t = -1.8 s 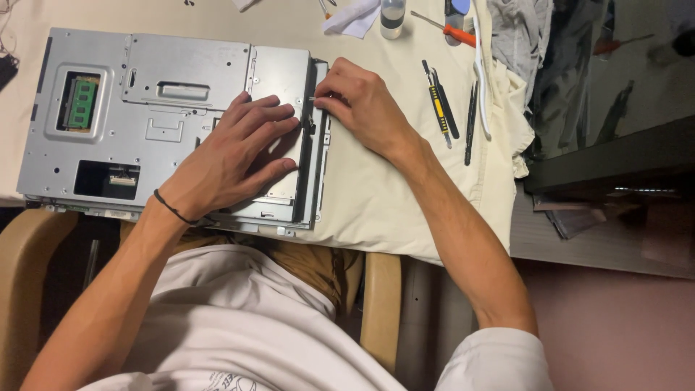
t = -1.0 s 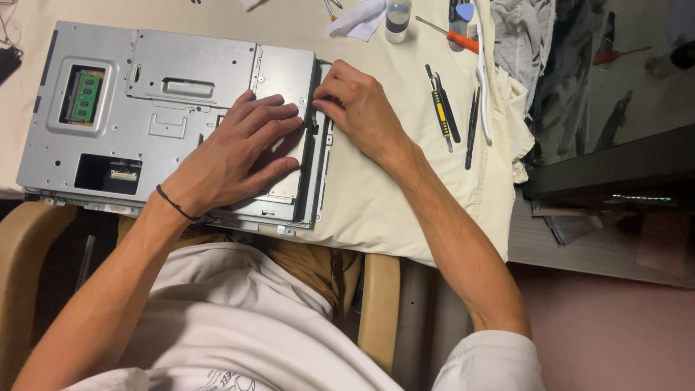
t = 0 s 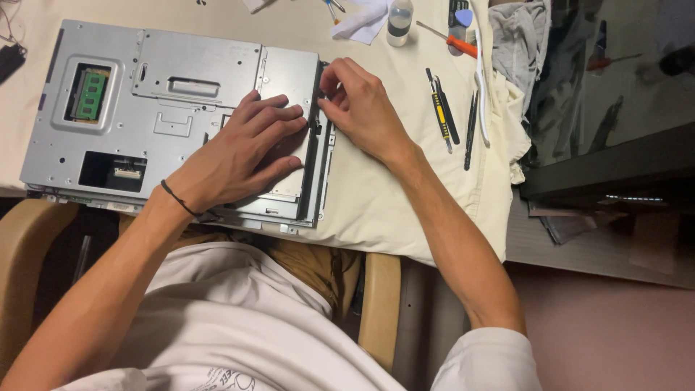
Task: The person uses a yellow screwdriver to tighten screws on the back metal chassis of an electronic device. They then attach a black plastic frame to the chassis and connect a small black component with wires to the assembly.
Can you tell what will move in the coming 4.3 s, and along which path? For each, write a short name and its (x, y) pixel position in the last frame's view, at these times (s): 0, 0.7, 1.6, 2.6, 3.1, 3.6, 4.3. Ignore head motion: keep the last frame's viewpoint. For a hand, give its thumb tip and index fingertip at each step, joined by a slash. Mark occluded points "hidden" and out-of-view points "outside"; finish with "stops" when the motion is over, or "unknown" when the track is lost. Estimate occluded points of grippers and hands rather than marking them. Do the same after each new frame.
left hand: (298, 164)/(304, 124) (298, 163)/(305, 123) (300, 163)/(306, 122) (297, 163)/(299, 124) (298, 164)/(298, 123) (296, 165)/(300, 125) (282, 160)/(286, 133)
right hand: (320, 101)/(327, 94) (317, 127)/(318, 124) (314, 129)/(314, 125) (311, 125)/(316, 123) (319, 127)/(317, 129) (318, 125)/(318, 128) (324, 97)/(327, 99)

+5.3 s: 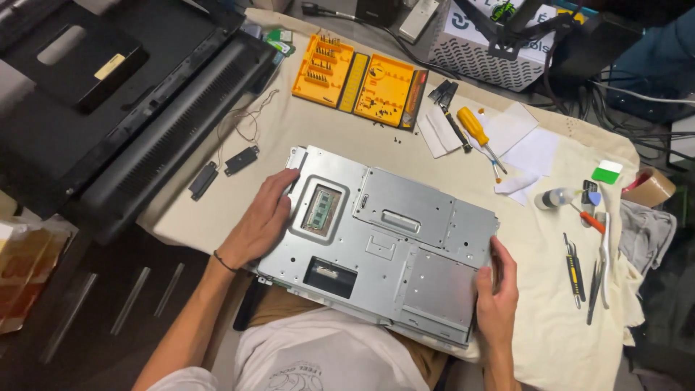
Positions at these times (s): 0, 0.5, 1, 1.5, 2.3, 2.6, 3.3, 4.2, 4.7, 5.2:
silver metal chassis: (382, 248) (376, 245) (379, 237) (384, 231) stops
black plastic bezel frame: (92, 71) (92, 71) (92, 71) (92, 71) (92, 71) (89, 73) (101, 64) (297, 41) (451, 131) (453, 191)
left hand: (286, 196)/(298, 172) (277, 200)/(300, 174) (279, 197)/(315, 171) (212, 150)/(207, 134) (25, 171)/outside (4, 158)/outside outside (78, 126)/(13, 82) (218, 150)/(176, 97) (219, 199)/(188, 145)
right hand: (486, 266)/(495, 241) (495, 278)/(495, 245) (526, 275)/(504, 238) unknown

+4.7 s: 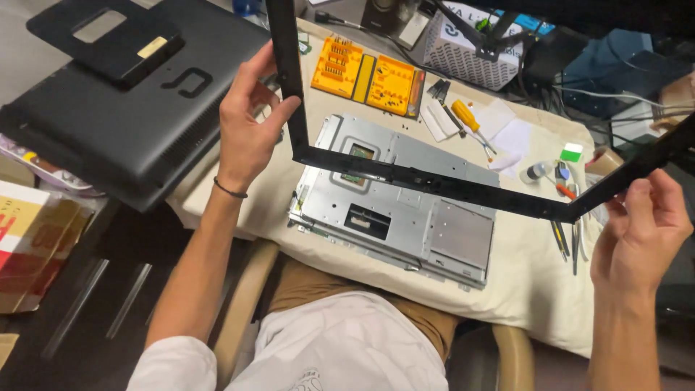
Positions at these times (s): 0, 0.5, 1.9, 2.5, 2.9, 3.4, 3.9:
black plastic bezel frame: (478, 87) (483, 135) (398, 241) (400, 236) (401, 226) stops
small black wired speaker: (269, 137) (269, 137) (269, 137) (273, 131) (332, 139) (344, 185) (298, 181)
left hand: (293, 97)/(273, 44) (298, 137)/(285, 81) (280, 175)/(284, 165) (274, 137)/(271, 124) (335, 152)/(331, 135) (348, 204)/(341, 188) (297, 146)/(294, 150)
right hand: (640, 178)/(647, 170) (624, 226)/(625, 218) (506, 256)/(510, 274) (502, 209)/(505, 214) (413, 201)/(408, 200) (352, 204)/(344, 190) (305, 206)/(300, 184)

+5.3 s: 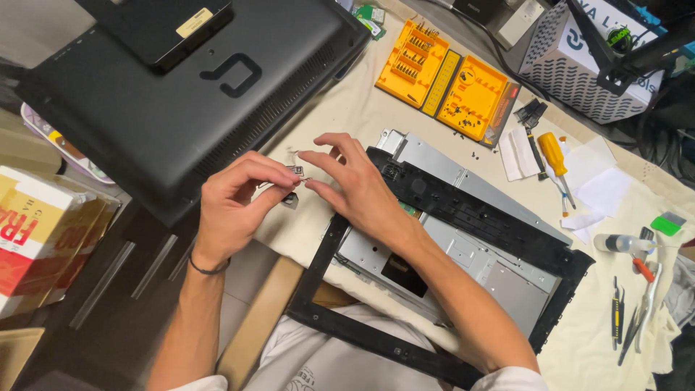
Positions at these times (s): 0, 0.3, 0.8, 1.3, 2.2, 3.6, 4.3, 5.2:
small black wired speaker: (287, 174) (284, 172) (264, 176) (276, 169) stops
left hand: (294, 185)/(293, 183) (284, 174)/(287, 171) (338, 143)/(338, 141) (391, 127)/(394, 115) (384, 135)/(389, 133) (398, 129)/(390, 135) stops
right hand: (307, 185)/(299, 157) (317, 157)/(308, 153) (399, 119)/(396, 116) (392, 132)/(396, 117) (440, 151)/(444, 138) (430, 164)/(443, 145) stops

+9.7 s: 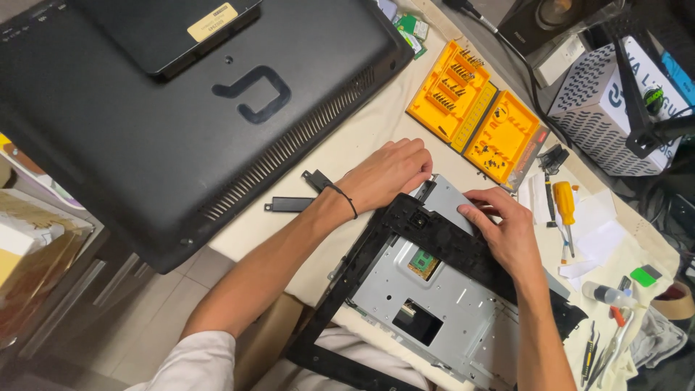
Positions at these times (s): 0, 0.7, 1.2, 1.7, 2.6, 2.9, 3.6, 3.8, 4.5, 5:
left hand: (427, 175)/(422, 176) (423, 175)/(420, 178) (422, 178)/(420, 178) (423, 178)/(423, 176) (417, 169)/(421, 173) (409, 169)/(418, 178) (411, 162)/(417, 175) (415, 161)/(418, 172) (428, 174)/(425, 179) (434, 176)/(425, 174)

